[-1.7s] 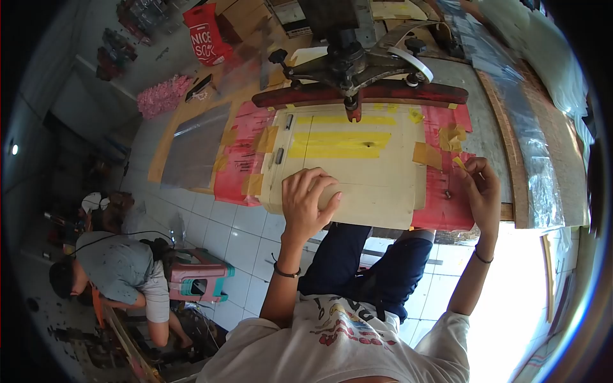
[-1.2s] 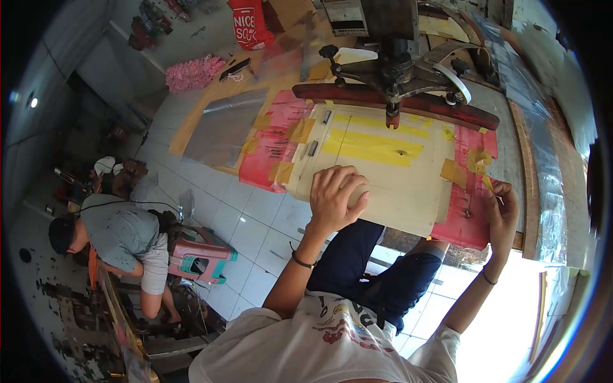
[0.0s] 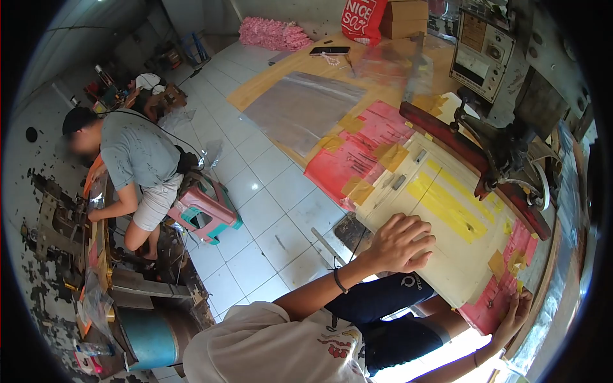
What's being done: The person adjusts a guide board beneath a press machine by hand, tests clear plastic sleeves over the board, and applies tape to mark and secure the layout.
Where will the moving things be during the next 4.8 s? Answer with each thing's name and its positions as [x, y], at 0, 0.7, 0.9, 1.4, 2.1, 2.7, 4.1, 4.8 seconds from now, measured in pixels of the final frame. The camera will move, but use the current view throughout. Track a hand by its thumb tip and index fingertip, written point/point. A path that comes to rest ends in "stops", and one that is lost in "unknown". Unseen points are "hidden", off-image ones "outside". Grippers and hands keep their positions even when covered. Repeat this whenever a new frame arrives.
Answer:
left hand: [428, 252]/[429, 239] [429, 251]/[433, 242] [428, 251]/[433, 241] [430, 250]/[433, 240] [430, 252]/[437, 237] [429, 252]/[444, 234] stops

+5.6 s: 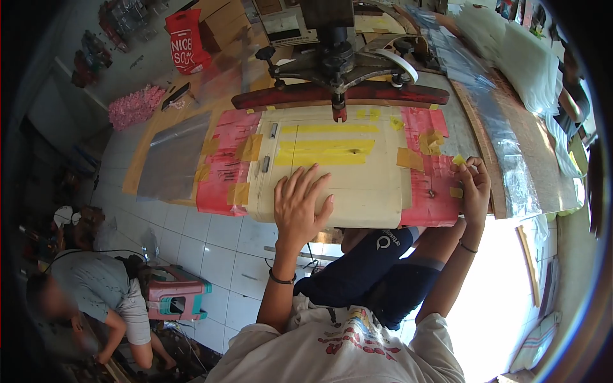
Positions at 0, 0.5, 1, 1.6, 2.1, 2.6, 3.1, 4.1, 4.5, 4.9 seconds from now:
small piece of yellow tape: [458, 160] [459, 166] [461, 170] [460, 169] [457, 165] [456, 163] [454, 165] [443, 159] [445, 151] [442, 120]
left hand: [329, 196]/[326, 175] [330, 195]/[326, 176] [330, 195]/[325, 177] [330, 194]/[325, 177] [328, 195]/[325, 176] [327, 197]/[326, 178] [325, 196]/[323, 178] [323, 198]/[323, 178] [324, 197]/[320, 181] [322, 212]/[319, 191]
right hand: [463, 165]/[464, 164] [461, 168]/[465, 170] [461, 169]/[466, 172] [462, 168]/[465, 172] [460, 168]/[463, 170] [461, 167]/[462, 167] [458, 166]/[460, 166] [446, 170]/[450, 165] [438, 168]/[449, 154] [421, 159]/[441, 131]

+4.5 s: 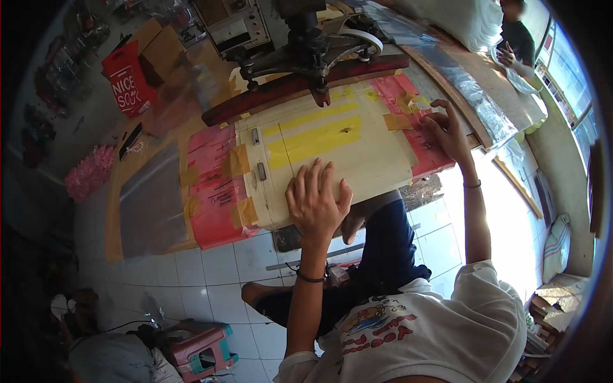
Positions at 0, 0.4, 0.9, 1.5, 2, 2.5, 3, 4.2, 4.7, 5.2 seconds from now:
cream guide board with red side flaps: [321, 151] [321, 151] [319, 159] [317, 161] [316, 159] [316, 159] [321, 164] [321, 164] [319, 164] [317, 162]
small piece of yellow tape: [427, 103] [417, 77] [398, 71] [396, 71] [403, 70] [391, 73] [392, 86] [392, 90] stops
left hand: [339, 182]/[329, 167] [347, 195]/[336, 175] [242, 156]/[229, 148] [186, 177]/[175, 171] [201, 156]/[188, 157] [199, 154]/[196, 152] [194, 154]/[192, 158] stops
right hand: [427, 120]/[431, 106] [410, 117]/[418, 88] [387, 107]/[401, 75] [392, 109]/[399, 78] [396, 103]/[404, 76] [392, 106]/[397, 78] [390, 107]/[397, 89] stops

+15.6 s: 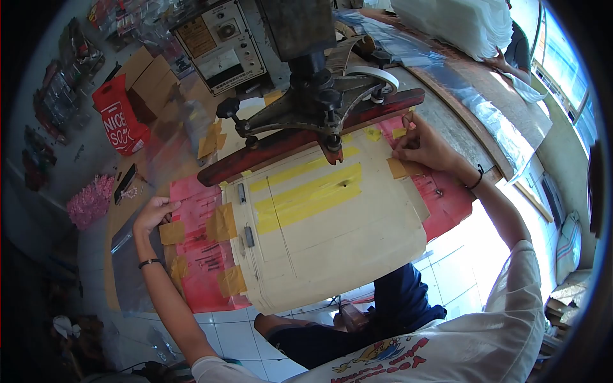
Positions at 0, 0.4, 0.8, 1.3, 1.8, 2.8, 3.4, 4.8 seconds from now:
left hand: [179, 202]/[180, 209] [178, 202]/[179, 208] [179, 202]/[179, 207] [178, 201]/[179, 207] [178, 201]/[179, 207] [180, 201]/[178, 209] [174, 196]/[174, 205] [156, 176]/[150, 178]

